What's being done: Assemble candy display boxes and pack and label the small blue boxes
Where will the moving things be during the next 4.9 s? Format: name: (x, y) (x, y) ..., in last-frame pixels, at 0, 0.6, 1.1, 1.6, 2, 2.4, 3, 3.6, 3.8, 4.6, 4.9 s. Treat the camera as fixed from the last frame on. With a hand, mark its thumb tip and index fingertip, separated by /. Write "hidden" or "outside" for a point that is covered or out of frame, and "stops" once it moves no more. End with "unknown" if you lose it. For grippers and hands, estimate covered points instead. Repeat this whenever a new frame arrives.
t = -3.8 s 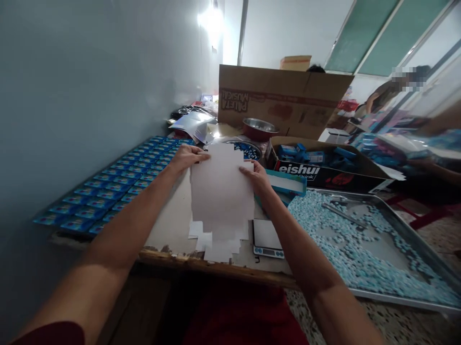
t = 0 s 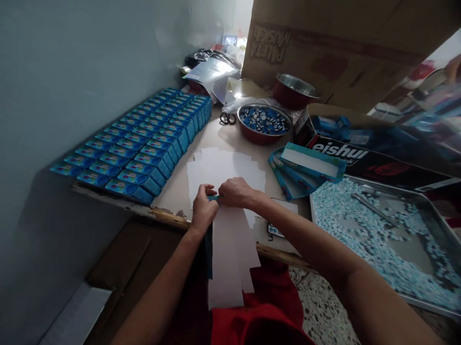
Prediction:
white and teal display box blank: (229, 249) (226, 246) (223, 239) (219, 232) (221, 252) (228, 252) (237, 258) (241, 261) (244, 264) (242, 266) (243, 244)
left hand: (214, 203)/(215, 188) (207, 201)/(202, 192) (161, 176)/(167, 166) (217, 210)/(223, 199) (209, 223)/(216, 199) (221, 220)/(222, 212) (227, 223)/(233, 211) (232, 208)/(232, 205) (229, 206)/(230, 212) (220, 223)/(217, 213) (204, 242)/(218, 241)
right hand: (221, 198)/(224, 196) (214, 198)/(213, 202) unknown

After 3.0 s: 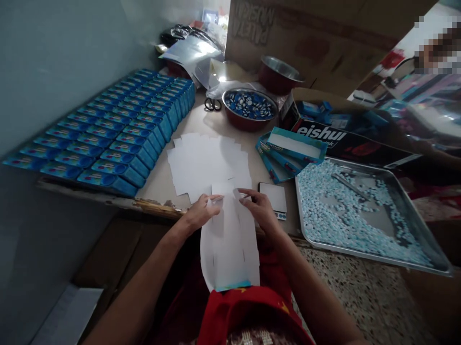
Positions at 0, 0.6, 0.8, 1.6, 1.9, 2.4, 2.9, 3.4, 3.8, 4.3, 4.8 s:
white and teal display box blank: (229, 240) (233, 242) (235, 244) (234, 246) (234, 226) (210, 176) (209, 180) (208, 180) (209, 180) (221, 195) (221, 178)
left hand: (217, 208)/(222, 197) (220, 192)/(221, 190) (218, 191)/(219, 197) (210, 208)/(206, 200) (195, 227)/(209, 224) (207, 184)/(207, 188) (212, 195)/(205, 194) (208, 196)/(207, 194) (213, 197)/(206, 197) (211, 183)/(209, 192) (211, 189)/(210, 189)
right hand: (244, 199)/(239, 190) (241, 203)/(235, 196) (242, 203)/(243, 187) (221, 207)/(221, 208) (208, 191)/(211, 196) (223, 181)/(225, 183) (221, 190)/(223, 190) (219, 193)/(222, 190) (214, 193)/(221, 191) (251, 184)/(237, 187) (225, 185)/(216, 181)

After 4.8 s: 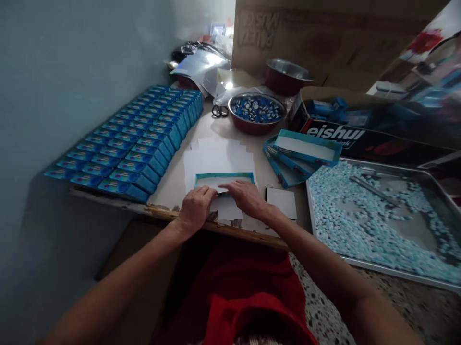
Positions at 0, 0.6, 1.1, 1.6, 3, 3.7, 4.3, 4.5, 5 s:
white and teal display box blank: (225, 184) (221, 186) (220, 186) (306, 143) (302, 145) stops
white and teal display box blank: (218, 162) (218, 162) (218, 162) (217, 175) (231, 228) (222, 236) (226, 244) (223, 243) (229, 242)
left hand: (215, 195)/(214, 195) (221, 201)/(217, 195) (222, 198)/(213, 199) (203, 155)/(192, 138) (211, 186)/(213, 180) (212, 178)/(209, 177) (215, 192)/(215, 181) (217, 194)/(217, 184) (215, 194)/(212, 182)
right hand: (229, 191)/(221, 188) (232, 199)/(232, 199) (225, 198)/(232, 196) (314, 152)/(306, 148) (243, 194)/(236, 180) (237, 195)/(236, 188) (236, 196)/(238, 186) (229, 191)/(231, 191) (217, 189)/(213, 188)

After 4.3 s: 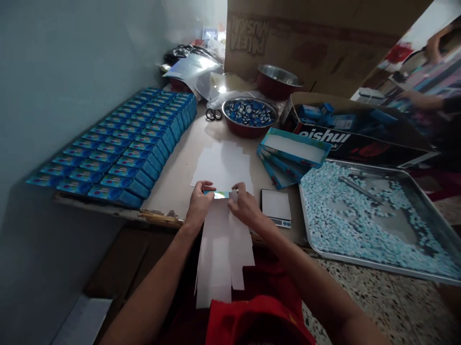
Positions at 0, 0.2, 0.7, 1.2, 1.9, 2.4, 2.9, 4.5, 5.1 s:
white and teal display box blank: (223, 246) (221, 246) (227, 245) (224, 244) (225, 243) (218, 238) (209, 238) (219, 227) (222, 251)
left hand: (212, 195)/(212, 184) (213, 196)/(213, 187) (211, 197)/(208, 185) (206, 195)/(206, 188) (204, 195)/(203, 187) (202, 198)/(205, 192) (207, 195)/(208, 193) unknown
right hand: (233, 198)/(234, 189) (226, 194)/(227, 193) (214, 192)/(209, 191) (218, 195)/(216, 196) stops

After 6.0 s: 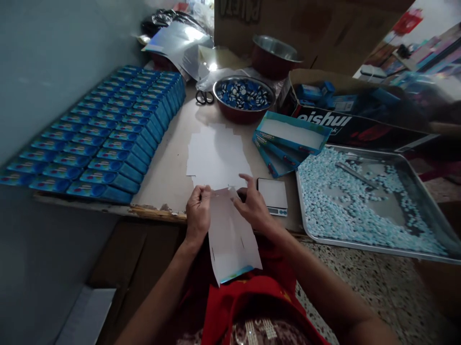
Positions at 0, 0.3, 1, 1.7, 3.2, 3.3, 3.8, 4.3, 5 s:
white and teal display box blank: (233, 237) (232, 237) (230, 239) (213, 193) (221, 197) (223, 201) (213, 192) (210, 196) (208, 197)
left hand: (210, 187)/(213, 194) (218, 197)/(211, 190) (190, 207)/(188, 201) (212, 201)/(212, 203) (204, 204)/(206, 208) (204, 197)/(205, 204) (201, 197)/(200, 194) (204, 198)/(198, 202) (203, 207)/(197, 210)
right hand: (235, 198)/(236, 177) (229, 195)/(226, 191) (211, 201)/(212, 204) (201, 182)/(201, 182) (241, 200)/(227, 198) (252, 185)/(234, 187) (224, 204)/(216, 199) (216, 213)/(218, 208) (209, 209)/(219, 206)

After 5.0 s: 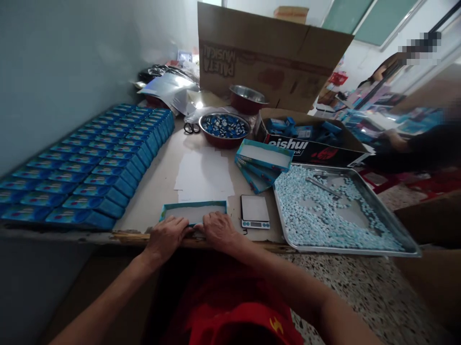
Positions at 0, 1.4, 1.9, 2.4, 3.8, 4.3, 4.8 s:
white and teal display box blank: (194, 215) (270, 144) stops
white display box blank: (205, 173) (202, 170) (171, 234) (197, 264) (206, 255) (210, 261) (202, 263)
left hand: (190, 226)/(184, 230) (191, 147)/(182, 143) unknown
right hand: (196, 228)/(206, 224) (233, 183)/(234, 171) (217, 178)/(214, 167) (222, 218)/(220, 204) (225, 214)/(223, 199) (226, 212)/(219, 214) (215, 212)/(216, 195)

